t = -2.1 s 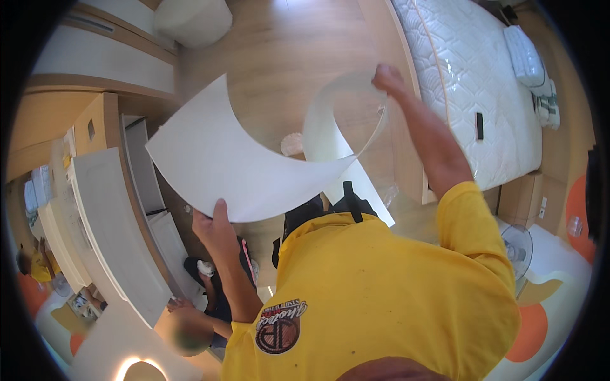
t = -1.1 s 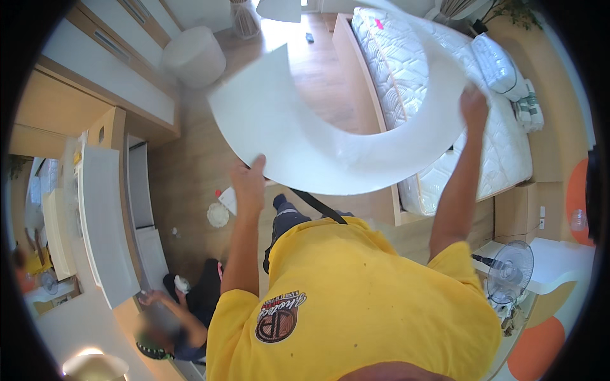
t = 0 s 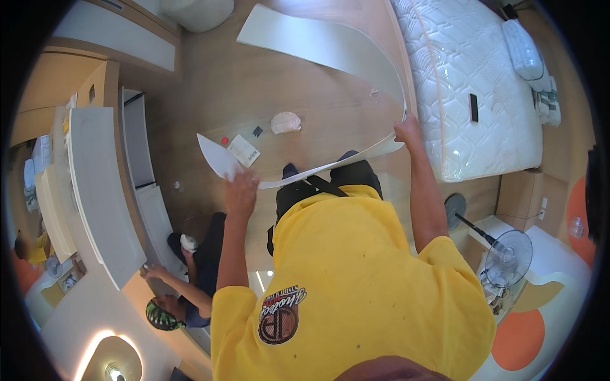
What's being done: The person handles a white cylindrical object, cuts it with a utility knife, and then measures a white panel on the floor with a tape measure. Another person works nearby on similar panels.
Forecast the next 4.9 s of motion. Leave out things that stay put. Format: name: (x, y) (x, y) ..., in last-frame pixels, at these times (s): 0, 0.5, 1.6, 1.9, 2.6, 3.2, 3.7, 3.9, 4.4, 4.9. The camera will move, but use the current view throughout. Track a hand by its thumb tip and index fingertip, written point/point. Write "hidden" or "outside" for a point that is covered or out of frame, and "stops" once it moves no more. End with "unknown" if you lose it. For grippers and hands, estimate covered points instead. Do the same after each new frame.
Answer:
long white laminate sheet: (398, 129) (384, 50) outside (384, 5) outside hidden outside outside (347, 120) (362, 132)
left hand: (254, 181)/(243, 168) (307, 137)/(300, 129) outside outside unknown
right hand: (398, 122)/(401, 113) (396, 40)/(397, 37) (383, 79)/(376, 87) (346, 32)/(314, 37) (386, 110)/(385, 102) (442, 100)/(449, 102) (391, 73)/(398, 75) (363, 171)/(372, 177) (334, 313)/(347, 321) (338, 250)/(341, 254)

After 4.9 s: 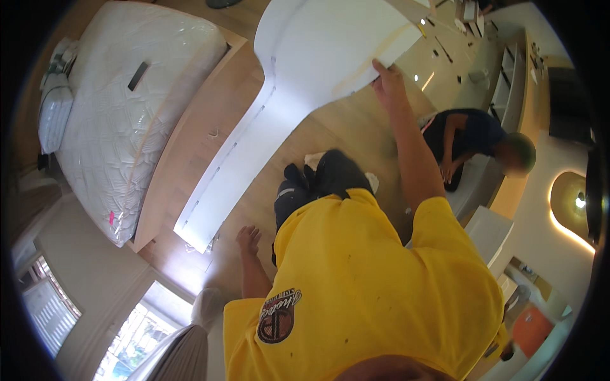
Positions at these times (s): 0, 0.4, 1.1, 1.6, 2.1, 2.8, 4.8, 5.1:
long white laminate sheet: (267, 124) (298, 97) (337, 68) (321, 80) (335, 84) (351, 89) (343, 69) (340, 56)
left hand: (248, 226)/(246, 225) (248, 208)/(245, 208) (258, 167)/(248, 164) (267, 122)/(257, 123) (240, 134)/(237, 131) (248, 1)/(247, 3) outside outside
right hand: (373, 62)/(372, 55) (370, 61)/(370, 59) (373, 47)/(369, 50) (397, 55)/(396, 59) (396, 63)/(396, 67) (408, 79)/(411, 84) (407, 66)/(409, 70) (401, 55)/(412, 63)

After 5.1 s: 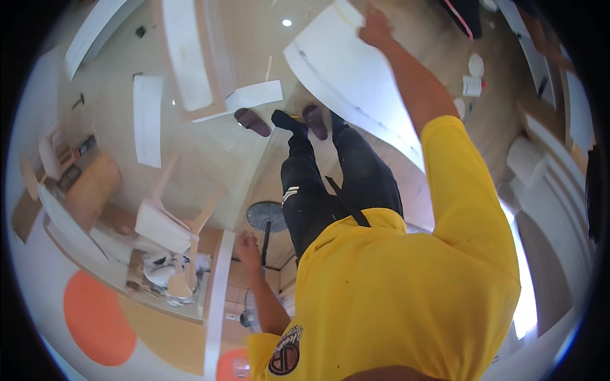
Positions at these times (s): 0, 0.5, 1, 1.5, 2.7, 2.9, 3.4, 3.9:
long white laminate sheet: (376, 105) (381, 73) stops
left hand: (252, 234)/(248, 230) (264, 187)/(258, 179) (245, 186)/(241, 178) (223, 183)/(221, 177) (298, 200)/(291, 194) (303, 197)/(298, 192) (282, 191)/(282, 186) (283, 180)/(284, 180)
right hand: (365, 28)/(368, 9) (386, 153)/(387, 149) (375, 194)/(375, 189) (371, 205)/(371, 199) (430, 148)/(427, 144) (429, 123)/(426, 117) (397, 142)/(397, 135) (383, 137)/(383, 131)

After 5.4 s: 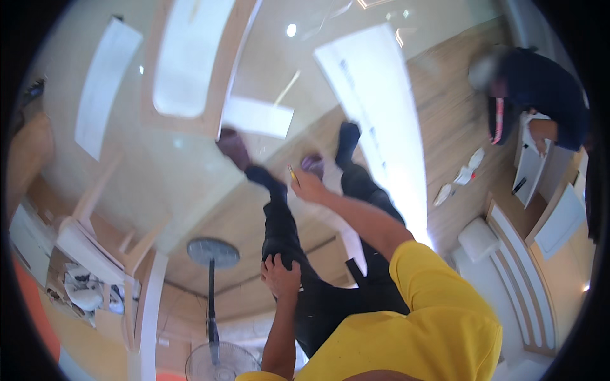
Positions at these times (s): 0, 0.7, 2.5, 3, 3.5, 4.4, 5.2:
yellow pencil: (294, 176) (477, 189) hidden hidden hidden hidden hidden
left hand: (294, 264)/(277, 254) (491, 275)/(489, 232) unknown
right hand: (293, 179)/(296, 176) (468, 189)/(457, 191) unknown

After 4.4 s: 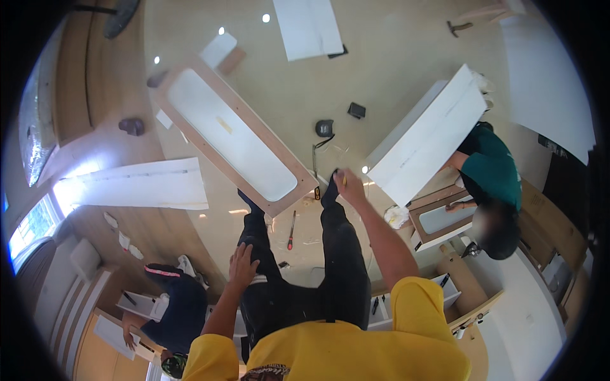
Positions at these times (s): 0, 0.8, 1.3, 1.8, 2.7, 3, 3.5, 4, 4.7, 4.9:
black tape measure with green blade: (324, 128) (344, 135) (286, 271) (332, 294) (291, 198) (279, 192) (292, 210) (314, 216) stops
left hand: (254, 257)/(248, 244) (265, 256)/(260, 252) (285, 261)/(286, 255) (259, 236)/(260, 234) (269, 266)/(251, 260) (267, 266)/(252, 263) (261, 267)/(248, 264) stops
right hand: (333, 176)/(338, 172) (348, 134)/(351, 128) (286, 271)/(288, 256) (325, 293)/(328, 275) (284, 186)/(290, 175) (275, 179)/(279, 173) (289, 206)/(298, 194) (312, 217)/(319, 206) stops

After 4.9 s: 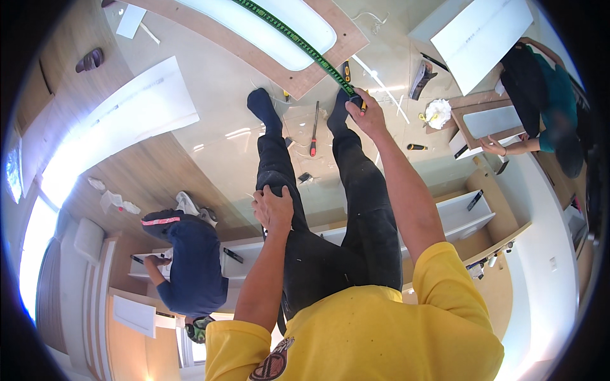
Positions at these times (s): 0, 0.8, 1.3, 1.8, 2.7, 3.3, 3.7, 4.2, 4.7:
black tape measure with green blade: (357, 101) (363, 103) (369, 99) (388, 113) (262, 91) (86, 104) (75, 148) (71, 163) (46, 185)
left hand: (284, 189)/(265, 187) (293, 186)/(276, 185) (297, 196)/(284, 198) (342, 203)/(335, 191) (195, 208)/(208, 201) (149, 236)/(153, 231) (142, 226)/(147, 221) (116, 243)/(119, 237) (106, 240)/(110, 236)
right hand: (346, 104)/(356, 90) (351, 97)/(360, 86) (356, 98)/(364, 86) (372, 109)/(372, 91) (244, 104)/(252, 86) (82, 124)/(90, 99) (76, 160)/(83, 140) (74, 170)/(77, 161) (47, 190)/(48, 178)

